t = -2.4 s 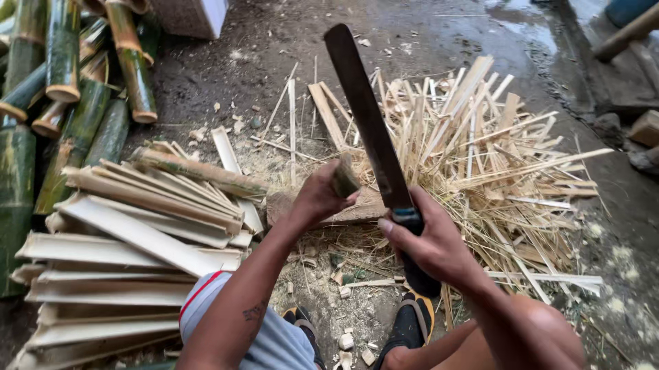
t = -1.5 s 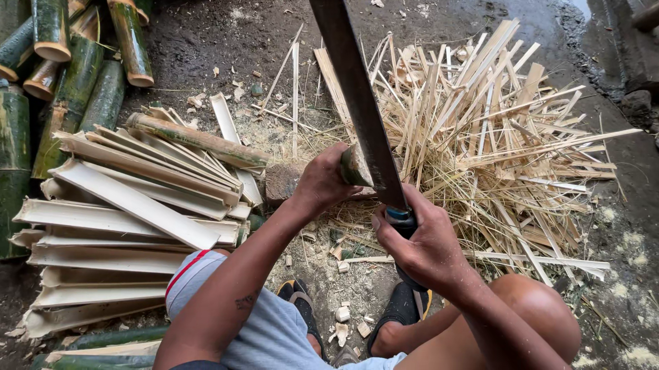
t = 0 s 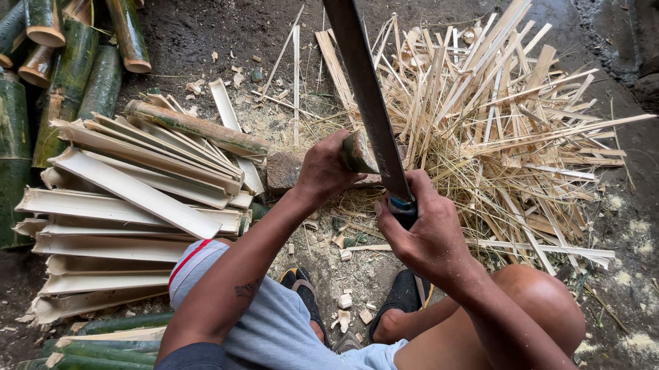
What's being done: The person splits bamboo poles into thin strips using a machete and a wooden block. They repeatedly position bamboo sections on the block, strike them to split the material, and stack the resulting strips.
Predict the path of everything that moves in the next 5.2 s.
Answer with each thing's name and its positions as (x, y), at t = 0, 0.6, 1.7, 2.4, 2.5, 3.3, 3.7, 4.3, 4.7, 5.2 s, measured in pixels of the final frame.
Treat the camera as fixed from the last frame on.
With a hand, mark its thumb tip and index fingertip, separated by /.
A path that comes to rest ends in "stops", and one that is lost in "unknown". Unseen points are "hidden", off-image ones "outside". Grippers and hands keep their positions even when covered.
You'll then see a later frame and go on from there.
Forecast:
machete with dark handle: (379, 128) (352, 106) (363, 112) (323, 151) (302, 181) (329, 178) (330, 176) (332, 178) (334, 173) (337, 184)
green split bamboo section: (356, 154) (349, 148) (341, 141) (343, 133) (301, 200) (297, 154) (289, 151) (272, 150) (276, 149) (284, 146)
left hand: (367, 174)/(354, 146) (365, 169)/(348, 145) outside (312, 74)/(294, 87) (302, 98)/(289, 89) (270, 82)/(280, 70) (275, 91)/(290, 89) (253, 79)/(269, 82) (263, 76)/(277, 79) (281, 81)/(291, 82)
right hand: (385, 215)/(396, 198) (378, 202)/(392, 197) (392, 194)/(405, 179) (353, 192)/(354, 179) (349, 193)/(346, 180) (323, 210)/(336, 204) (330, 212)/(338, 203) (335, 213)/(340, 209) (334, 215)/(339, 212) (339, 222)/(344, 219)

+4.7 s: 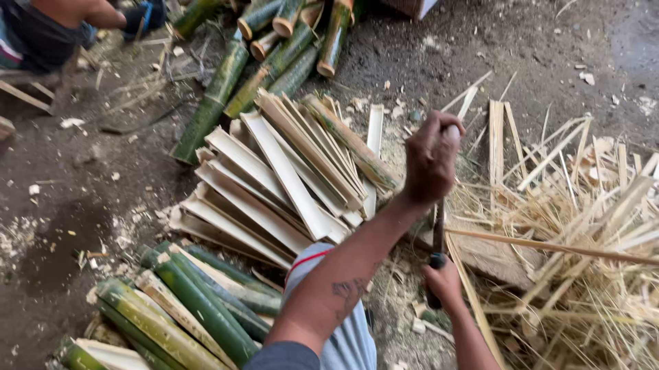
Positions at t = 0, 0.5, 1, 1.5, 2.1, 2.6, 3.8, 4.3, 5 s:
machete with dark handle: (439, 228) (435, 239) (516, 272) (486, 230) (445, 264) (429, 256) (428, 243) (562, 298) (534, 312)
green split bamboo section: (427, 187) (436, 187) (415, 181) (427, 189) (428, 196) (439, 191) (442, 183) (497, 201) (566, 246)
left hand: (451, 127)/(461, 133) (464, 136)/(472, 141) (432, 138)/(441, 138) (448, 140)/(458, 142) (438, 159)/(447, 161) (433, 172)/(438, 156) (421, 142)/(430, 132) (474, 163)/(496, 157) (536, 191)/(552, 199)
right hand: (420, 266)/(425, 266) (420, 275)/(426, 275) (478, 285)/(480, 288) (468, 262)/(474, 261) (423, 301)/(436, 302) (409, 301)/(421, 300) (420, 291)/(428, 288) (506, 329)/(515, 329) (517, 364)/(528, 358)

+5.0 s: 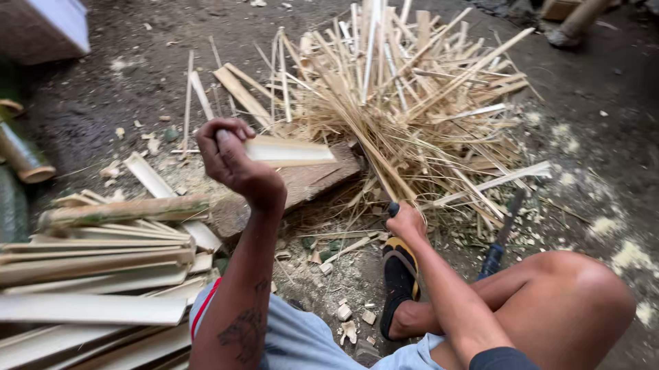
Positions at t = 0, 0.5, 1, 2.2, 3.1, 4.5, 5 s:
machete with dark handle: (379, 180) (412, 161) (297, 219) (302, 200) (306, 201) (307, 188) (313, 198)
green split bamboo section: (283, 152) (302, 129) (192, 186) (195, 188) (207, 198) (214, 193) (204, 194)
left hand: (223, 135)/(235, 131) (239, 106)/(250, 102) (111, 169)/(117, 164) (117, 178)/(134, 195) (133, 188)/(152, 200) (173, 182)/(186, 200) (152, 171)/(172, 178)
right hand: (398, 222)/(401, 210) (411, 205)/(417, 198) (303, 252)/(308, 238) (316, 234)/(319, 225) (310, 236)/(311, 225) (320, 222)/(323, 213) (330, 229)/(333, 221)

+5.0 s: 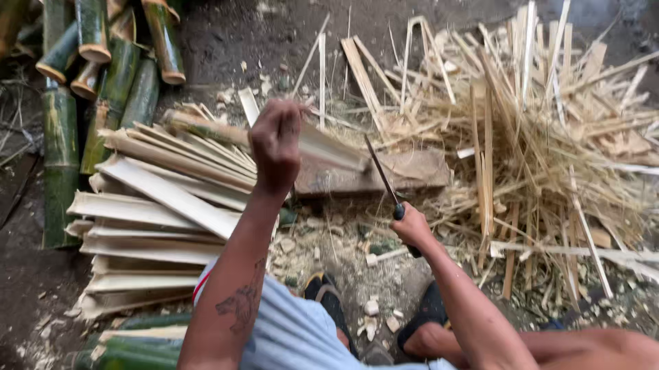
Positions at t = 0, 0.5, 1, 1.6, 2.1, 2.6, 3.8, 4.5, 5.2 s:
machete with dark handle: (388, 190) (363, 153) (381, 196) (385, 191) (356, 133) (379, 198) (342, 158) (363, 181) (371, 194)
green split bamboo section: (324, 147) (340, 141) (341, 148) (346, 138) (328, 121) (354, 139) (326, 142) (318, 146) (311, 143)
left hand: (294, 110)/(302, 123) (350, 126)/(331, 124) (322, 111)/(310, 116) (335, 102)/(316, 106) (338, 95)/(315, 97) (282, 99)/(304, 101) (278, 101)/(303, 100) (258, 106)/(275, 115) (246, 102)/(267, 104)
right hand: (394, 225)/(399, 219) (365, 241)/(377, 234) (383, 230)/(388, 224) (389, 230)/(394, 223) (360, 220)/(368, 212) (380, 234)/(388, 231) (355, 211)/(354, 219) (363, 212)/(370, 222) (367, 222)/(374, 224)

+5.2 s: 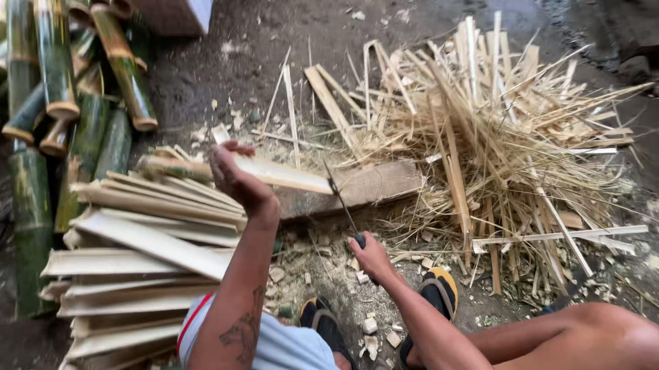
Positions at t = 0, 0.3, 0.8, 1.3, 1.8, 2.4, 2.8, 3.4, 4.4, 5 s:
machete with dark handle: (347, 214) (351, 215) (351, 212) (345, 199) (335, 198) (360, 216) (343, 194) (361, 209) outside outside
green split bamboo section: (278, 174) (282, 168) (284, 173) (292, 167) (286, 163) (284, 167) (304, 149) (294, 141) outside outside
left hand: (210, 144)/(231, 142) (208, 140)/(238, 136) (227, 137)/(254, 141) (243, 131)/(272, 138) (224, 130)/(255, 134) (226, 126)/(246, 128) (298, 122)/(269, 112) (282, 104)/(240, 104) outside outside
right hand: (346, 241)/(354, 243) (350, 247)/(356, 252) (353, 238)/(361, 246) (361, 238)/(370, 243) (353, 242)/(359, 248) (360, 241)/(366, 250) (355, 242)/(362, 250) (359, 226)/(364, 234) outside outside

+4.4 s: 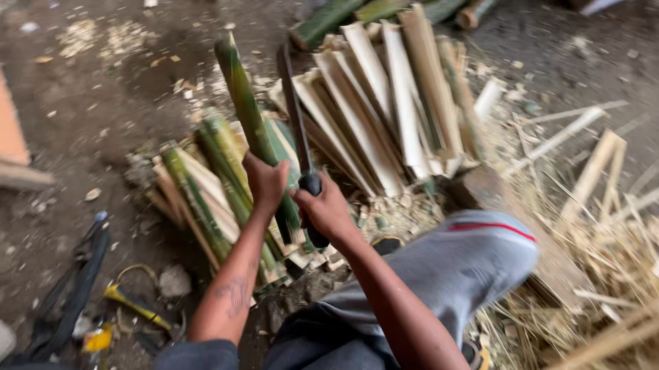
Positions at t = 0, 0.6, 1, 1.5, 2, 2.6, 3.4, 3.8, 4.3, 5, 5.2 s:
machete with dark handle: (301, 144) (318, 166) (385, 147) (371, 141) (618, 112) (574, 246) (652, 218) (555, 222) (552, 224) (573, 241) outside
green split bamboo section: (257, 134) (278, 183) (294, 176) (294, 176) (294, 176) hidden hidden hidden hidden hidden hidden
pale split bamboo section: (314, 149) (314, 149) (326, 139) (333, 117) (458, 77) (655, 168) (652, 164) outside (651, 164) (640, 179) (617, 209)
left hand: (283, 159)/(258, 151) (303, 179)/(299, 170) (345, 160)/(341, 162) (334, 130)/(332, 131) (454, 64)/(472, 76) outside/(652, 171) outside outside outside/(658, 166) (642, 200)/(655, 178) (614, 237)/(624, 212)
right hand: (295, 193)/(305, 189) (310, 202)/(323, 194) (369, 192)/(382, 189) (358, 188)/(370, 182) (543, 198)/(559, 193) (541, 267)/(548, 270) (565, 245)/(580, 247) (515, 248)/(520, 248) (506, 252)/(509, 258) (540, 261)/(541, 265) (641, 279)/(656, 275)

